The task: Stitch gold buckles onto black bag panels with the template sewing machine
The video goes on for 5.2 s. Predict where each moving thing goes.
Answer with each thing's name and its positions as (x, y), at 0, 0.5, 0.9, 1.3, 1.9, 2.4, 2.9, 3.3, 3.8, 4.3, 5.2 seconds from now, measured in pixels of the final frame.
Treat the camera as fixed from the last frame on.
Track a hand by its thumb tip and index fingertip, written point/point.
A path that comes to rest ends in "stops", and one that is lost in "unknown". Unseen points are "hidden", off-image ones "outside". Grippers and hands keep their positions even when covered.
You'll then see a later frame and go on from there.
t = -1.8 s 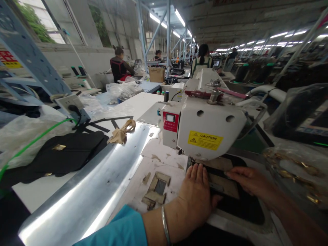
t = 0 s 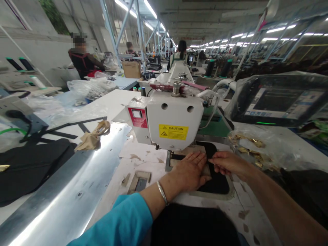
black strap with gold buckle: (206, 161) (201, 159) (201, 160) (201, 161) (202, 160) (202, 160) (202, 160) (202, 160) (202, 160) (202, 161) (195, 160)
left hand: (211, 179)/(207, 158) (203, 177)/(197, 156) stops
right hand: (209, 159)/(212, 163) (206, 162)/(210, 163) (203, 158)/(210, 163) (203, 159)/(210, 157) (205, 159)/(211, 158) (207, 160)/(212, 157) (205, 160)/(210, 157) (206, 160)/(210, 158) stops

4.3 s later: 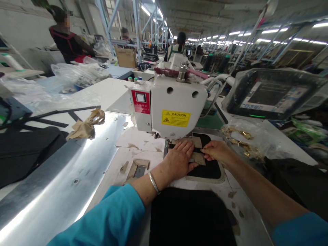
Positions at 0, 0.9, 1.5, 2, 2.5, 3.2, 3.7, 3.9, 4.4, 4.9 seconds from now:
black bag panel: (199, 156) (198, 156) (200, 156) (197, 156) (197, 155) (194, 155) (196, 156) (197, 156) (181, 156) (160, 154)
black strap with gold buckle: (197, 150) (191, 149) (186, 147) (188, 148) (189, 148) (189, 149) (188, 149) (189, 149) (176, 147) (157, 144)
left hand: (197, 164)/(194, 146) (193, 166)/(184, 148) (207, 169)/(196, 152) (194, 165)/(189, 151) (190, 163)/(182, 153) (176, 160)/(173, 153) (174, 159)/(169, 150) (175, 159)/(170, 149) (161, 157)/(156, 148) (143, 152)/(139, 145)
right hand: (199, 151)/(204, 149) (201, 149)/(205, 149) (200, 150)/(205, 149) (200, 149)/(204, 148) (200, 148)/(204, 148) (200, 150)/(205, 148) (203, 151)/(205, 151) (203, 150)/(206, 152) (190, 149)/(194, 151) (172, 143)/(175, 149)

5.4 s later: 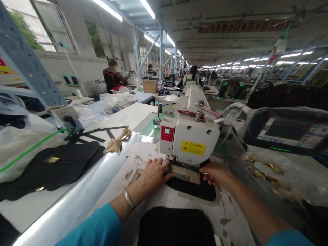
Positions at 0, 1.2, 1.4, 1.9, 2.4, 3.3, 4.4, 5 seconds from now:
black bag panel: (191, 178) (210, 184) (210, 184) (286, 202) outside hidden hidden hidden
black strap with gold buckle: (187, 166) (204, 175) (204, 172) (271, 194) (315, 218) hidden hidden hidden
black bag panel: (177, 228) (177, 228) (177, 228) (177, 228) (177, 228) hidden outside outside
left hand: (173, 175)/(168, 165) (193, 204)/(190, 202) (197, 211)/(194, 210) (231, 217)/(221, 200) (303, 240)/(279, 227) outside outside outside
right hand: (200, 169)/(201, 173) (220, 180)/(224, 181) (218, 179)/(223, 181) (305, 193)/(317, 196) outside unknown

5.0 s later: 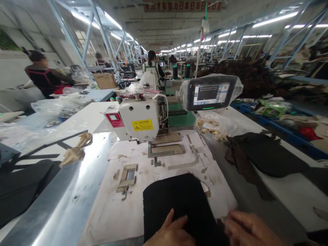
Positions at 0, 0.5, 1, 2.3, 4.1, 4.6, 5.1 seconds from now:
black bag panel: (179, 208) (215, 176) (183, 153) (174, 152) hidden (169, 150) (171, 147)
black strap: hidden hidden hidden hidden (30, 156) (76, 160) (127, 163)
left hand: outside (211, 202)/(211, 195) (182, 174)/(183, 164) (176, 183)/(169, 166) (63, 153)/(59, 149) unknown

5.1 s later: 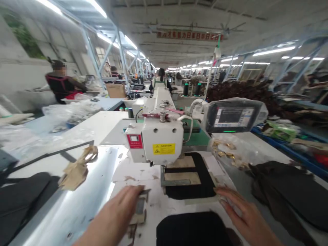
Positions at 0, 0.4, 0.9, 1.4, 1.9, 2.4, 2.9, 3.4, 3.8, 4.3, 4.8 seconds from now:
black strap: (141, 193) (183, 194) (194, 209) (189, 204) (188, 188) (187, 186) (191, 176) (189, 170) (189, 170) (184, 168) (191, 168)
gold buckle: hidden hidden (226, 157) (223, 152) (208, 181) (204, 185) (209, 177) (198, 170) (197, 170) (194, 167) (214, 169)
left hand: (136, 202)/(151, 191) (207, 205)/(209, 185) (209, 210)/(207, 210) (198, 204)/(201, 205) (199, 194)/(201, 193) (193, 190)/(195, 190) (203, 181)/(195, 166) (197, 182)/(187, 164) (197, 185)/(187, 166) (191, 185)/(186, 169) (190, 178)/(186, 165)
right hand: (220, 201)/(213, 194) (214, 196)/(205, 191) (228, 164)/(221, 162) (220, 151)/(223, 154) (209, 182)/(209, 175) (206, 191)/(196, 177) (198, 171)/(204, 176) (192, 166)/(197, 170) (190, 166)/(196, 170) (191, 166)/(197, 169) (219, 171)/(216, 171)

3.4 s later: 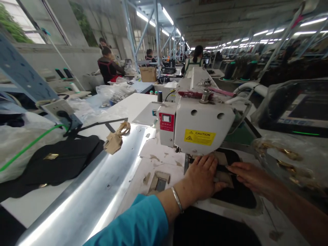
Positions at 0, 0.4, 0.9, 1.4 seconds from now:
black strap: (218, 167) (218, 167) (213, 164) (225, 168)
gold buckle: (231, 172) (229, 171) (226, 166) (261, 179)
left hand: (229, 185)/(217, 160) (228, 188)/(217, 163) (218, 184)/(215, 166) (221, 177)/(218, 163)
right hand: (224, 165)/(228, 170) (220, 164)/(227, 170) (223, 164)/(231, 170) (270, 183)/(263, 182)

